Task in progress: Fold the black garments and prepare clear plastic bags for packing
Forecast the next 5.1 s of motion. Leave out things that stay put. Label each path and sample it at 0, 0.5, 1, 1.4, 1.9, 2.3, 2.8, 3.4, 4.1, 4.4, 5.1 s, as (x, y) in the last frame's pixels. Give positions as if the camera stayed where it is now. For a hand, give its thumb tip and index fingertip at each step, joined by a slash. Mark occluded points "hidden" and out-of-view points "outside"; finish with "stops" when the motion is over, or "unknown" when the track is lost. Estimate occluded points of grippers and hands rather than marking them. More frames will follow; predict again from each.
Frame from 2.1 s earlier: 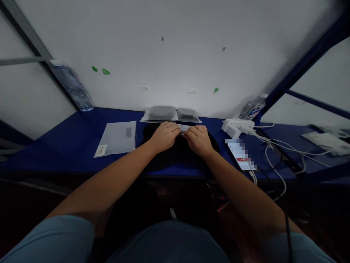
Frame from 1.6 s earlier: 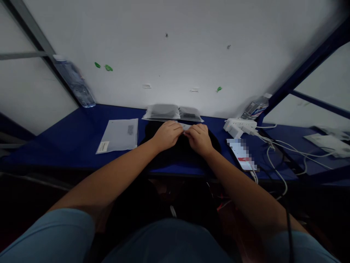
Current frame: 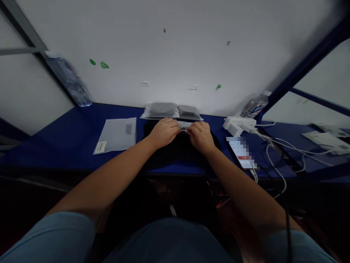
left hand: (180, 131)/(177, 133) (182, 132)/(181, 132) (182, 133)/(183, 132) (182, 132)/(181, 134) (184, 134)/(183, 134) (186, 135)/(183, 135) (182, 133)/(181, 136) (176, 131)/(174, 133) (167, 126)/(166, 128) (171, 134)/(177, 124) (171, 132)/(177, 124)
right hand: (187, 131)/(186, 132) (186, 132)/(185, 133) (185, 133)/(185, 134) (184, 133)/(185, 134) (185, 133)/(185, 134) (186, 133)/(186, 136) (187, 134)/(187, 137) (192, 132)/(192, 135) (195, 130)/(195, 133) (192, 131)/(191, 134) (191, 129)/(186, 127)

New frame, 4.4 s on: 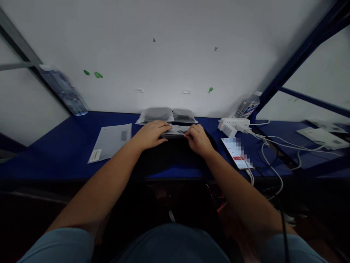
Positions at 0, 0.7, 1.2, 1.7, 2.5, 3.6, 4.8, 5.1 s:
translucent plastic bag: (176, 130) (175, 128) (175, 128) (173, 128) (163, 128) (122, 139) (114, 140) (114, 140)
black garment: hidden (177, 133) (172, 136) (172, 136) (173, 139) (164, 134) (157, 143) (157, 142)
left hand: (167, 138)/(172, 128) (166, 137)/(172, 128) (164, 138)/(172, 130) (167, 138)/(173, 126) (145, 126)/(154, 119) (99, 148)/(109, 130) (142, 147)/(139, 138) (140, 146)/(141, 139)
right hand: (186, 135)/(186, 138) (185, 133)/(181, 131) (179, 139)/(175, 132) (179, 133)/(176, 131) (184, 138)/(172, 135) (178, 143)/(163, 134) (168, 156)/(166, 141) (172, 154)/(169, 141)

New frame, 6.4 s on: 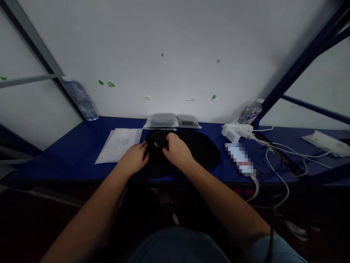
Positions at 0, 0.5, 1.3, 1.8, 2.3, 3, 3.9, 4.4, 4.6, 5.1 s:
black garment: (158, 144) (172, 150) (169, 148) (176, 151) (177, 152) (176, 153) (172, 153) stops
left hand: (148, 153)/(149, 145) (147, 156)/(156, 148) (145, 154)/(155, 143) (158, 157)/(162, 147) (157, 158)/(162, 146) (165, 141)/(163, 140) (159, 133)/(161, 133) (159, 130)/(161, 132) stops
right hand: (166, 147)/(165, 141) (192, 157)/(192, 144) (188, 150)/(184, 132) (201, 144)/(204, 136) (206, 148)/(205, 144) (192, 144)/(196, 140) (195, 136)/(193, 134) (192, 134)/(189, 132) (188, 139)/(188, 134) (188, 135)/(184, 131)

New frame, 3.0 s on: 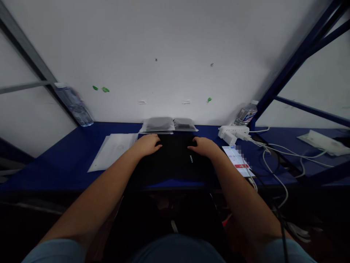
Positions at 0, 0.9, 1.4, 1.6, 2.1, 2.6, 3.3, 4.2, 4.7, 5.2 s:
left hand: (161, 146)/(160, 145) (155, 138)/(157, 138) (155, 135)/(157, 136) (155, 135)/(157, 137) (155, 135)/(157, 138) (154, 135)/(157, 137) (152, 135)/(155, 138) (151, 176)/(150, 179) (159, 160)/(161, 148) (157, 142)/(156, 140)
right hand: (189, 147)/(192, 143) (192, 140)/(190, 137) (189, 138)/(185, 135) (185, 142)/(185, 138) (185, 139)/(181, 135) (182, 138)/(179, 133) (186, 134)/(179, 133) (188, 180)/(187, 169) (187, 156)/(187, 145) (192, 140)/(192, 135)

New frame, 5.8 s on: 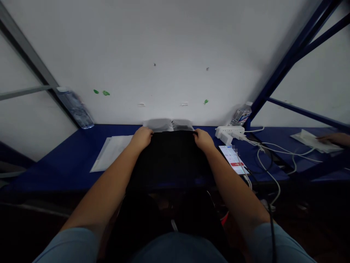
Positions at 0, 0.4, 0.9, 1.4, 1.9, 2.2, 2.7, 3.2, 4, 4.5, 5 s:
plastic bag with black garment inside: (158, 124) (158, 124) (158, 124) (158, 124) (158, 124) (158, 124) (158, 124) (158, 124) (178, 130) (176, 128) (175, 128)
left hand: (151, 136)/(154, 135) (165, 146)/(165, 142) (168, 155)/(166, 142) (170, 158)/(169, 143) (170, 157)/(169, 143) (170, 157)/(169, 143) (169, 146)/(166, 141) (160, 131)/(163, 129) (166, 138)/(171, 132) (157, 137)/(161, 132) (156, 134)/(160, 134)
right hand: (194, 134)/(193, 133) (183, 143)/(179, 137) (182, 147)/(180, 140) (179, 152)/(178, 141) (181, 144)/(177, 137) (179, 148)/(177, 140) (178, 148)/(176, 140) (179, 148)/(177, 141) (180, 143)/(183, 138) (187, 134)/(189, 138) (191, 134)/(190, 134)

